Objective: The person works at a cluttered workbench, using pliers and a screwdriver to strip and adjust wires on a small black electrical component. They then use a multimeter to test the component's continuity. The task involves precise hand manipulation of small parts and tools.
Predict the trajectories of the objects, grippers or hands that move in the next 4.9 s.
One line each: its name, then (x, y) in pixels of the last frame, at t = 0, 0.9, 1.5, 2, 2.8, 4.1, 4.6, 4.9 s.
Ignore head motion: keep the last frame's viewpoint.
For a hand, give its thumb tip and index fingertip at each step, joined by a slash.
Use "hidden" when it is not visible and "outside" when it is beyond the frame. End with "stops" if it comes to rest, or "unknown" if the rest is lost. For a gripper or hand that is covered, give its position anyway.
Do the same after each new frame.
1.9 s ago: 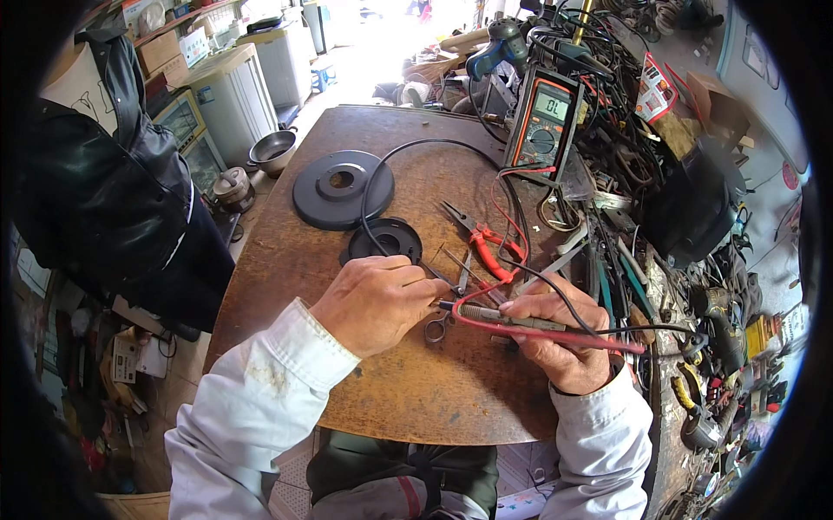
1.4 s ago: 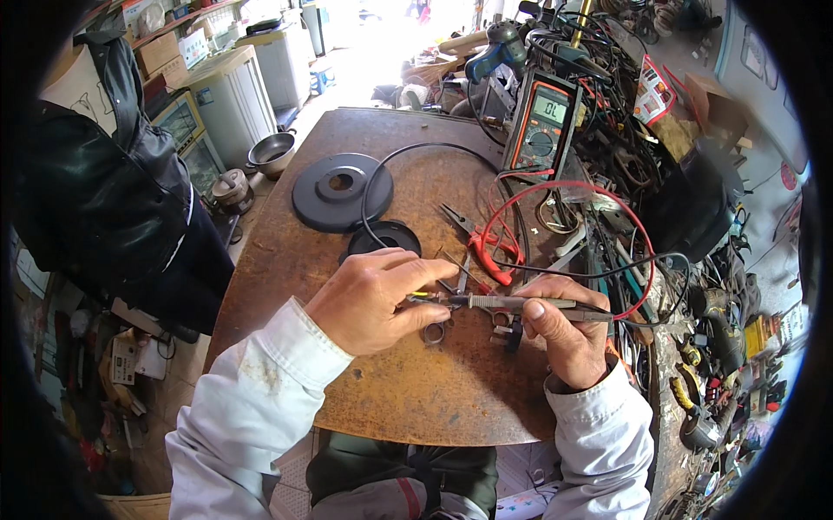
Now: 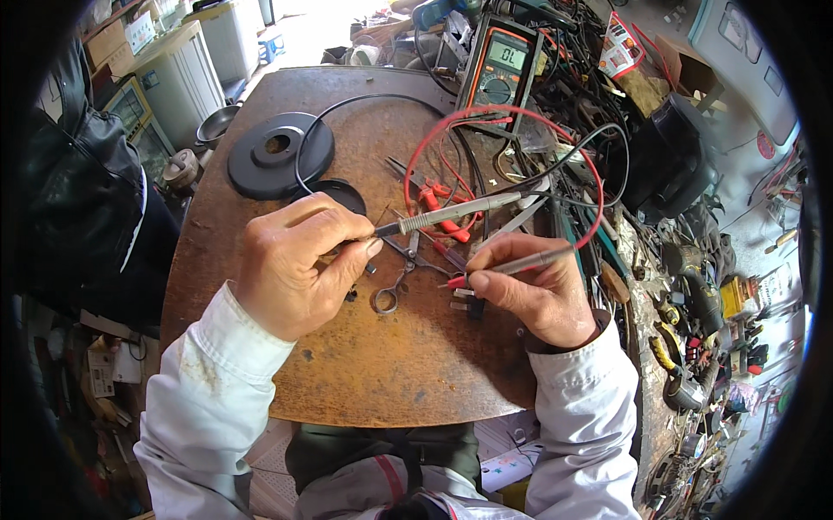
black multimeter probe with grey handle: (445, 214) (450, 219) (446, 227) (438, 231) (447, 232) (420, 177) (447, 199) (461, 209)
red multimeter probe with lead: (513, 266) (503, 258) (490, 282) (487, 296) (485, 292) (514, 225) (540, 201) (540, 201)
black power cord with plug: (387, 95) (379, 98) (377, 99) (355, 105) (370, 93) (382, 90) stops
left hand: (366, 242)/(363, 233) (367, 244)/(365, 236) (370, 246)/(368, 236) (372, 246)/(370, 237) (375, 250)/(372, 240) (362, 220)/(357, 217) (383, 243)/(374, 228) (379, 246)/(376, 227)
right hand: (477, 272)/(474, 273) (468, 275)/(476, 278) (463, 293)/(469, 286) (466, 301)/(468, 290) (463, 298)/(469, 291) (555, 189)/(559, 197) (445, 177)/(415, 201) (451, 199)/(429, 207)

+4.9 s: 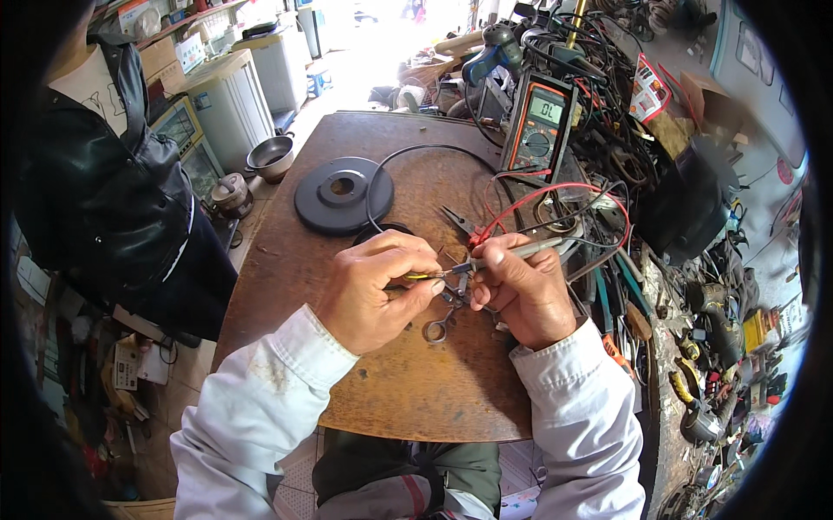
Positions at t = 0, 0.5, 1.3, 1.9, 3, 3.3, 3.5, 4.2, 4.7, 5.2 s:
black multimeter probe with grey handle: (505, 256) (511, 251) (546, 271) stops
black power cord with plug: (437, 146) (443, 145) (435, 149) (419, 144) (442, 157) (445, 156) (450, 156) (453, 148) (449, 147) (447, 148)
small round black kettle connector: (398, 318) (398, 318) (398, 318) (398, 318) (398, 318) (398, 318) (403, 308) (400, 256) (400, 255) (403, 261)
left hand: (434, 284)/(432, 268) (428, 280)/(427, 269) (422, 273)/(428, 258) (408, 253)/(414, 240) (418, 281)/(415, 250) (403, 333)/(394, 286) (401, 331)/(403, 292) (389, 281)/(414, 233) (406, 281)/(421, 234) (405, 291)/(425, 238)
right hand: (496, 247)/(478, 253) (491, 247)/(479, 253) (537, 218)/(532, 238) (565, 295)/(577, 293) (454, 266)/(447, 246) (479, 251)/(475, 237) (490, 251)/(481, 237) (448, 282)/(443, 283) (440, 288)/(436, 291) (442, 289)/(443, 292)

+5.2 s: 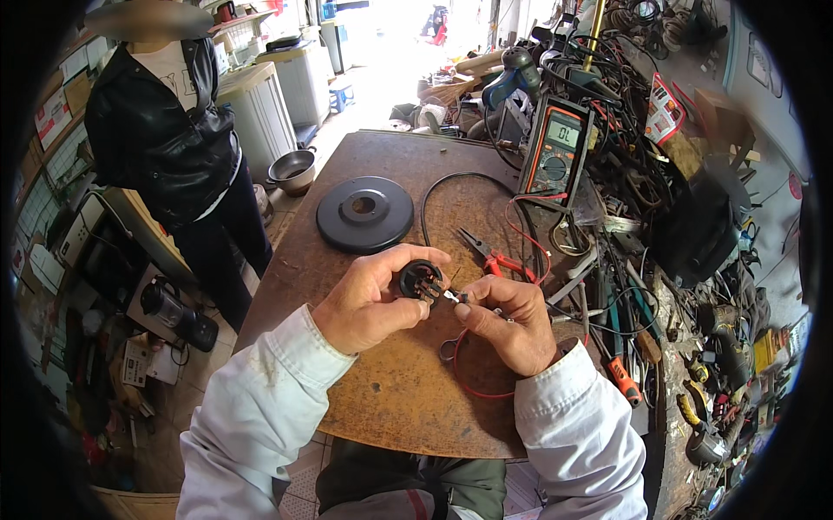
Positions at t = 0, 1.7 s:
small round black kettle connector: (420, 281) (430, 295)

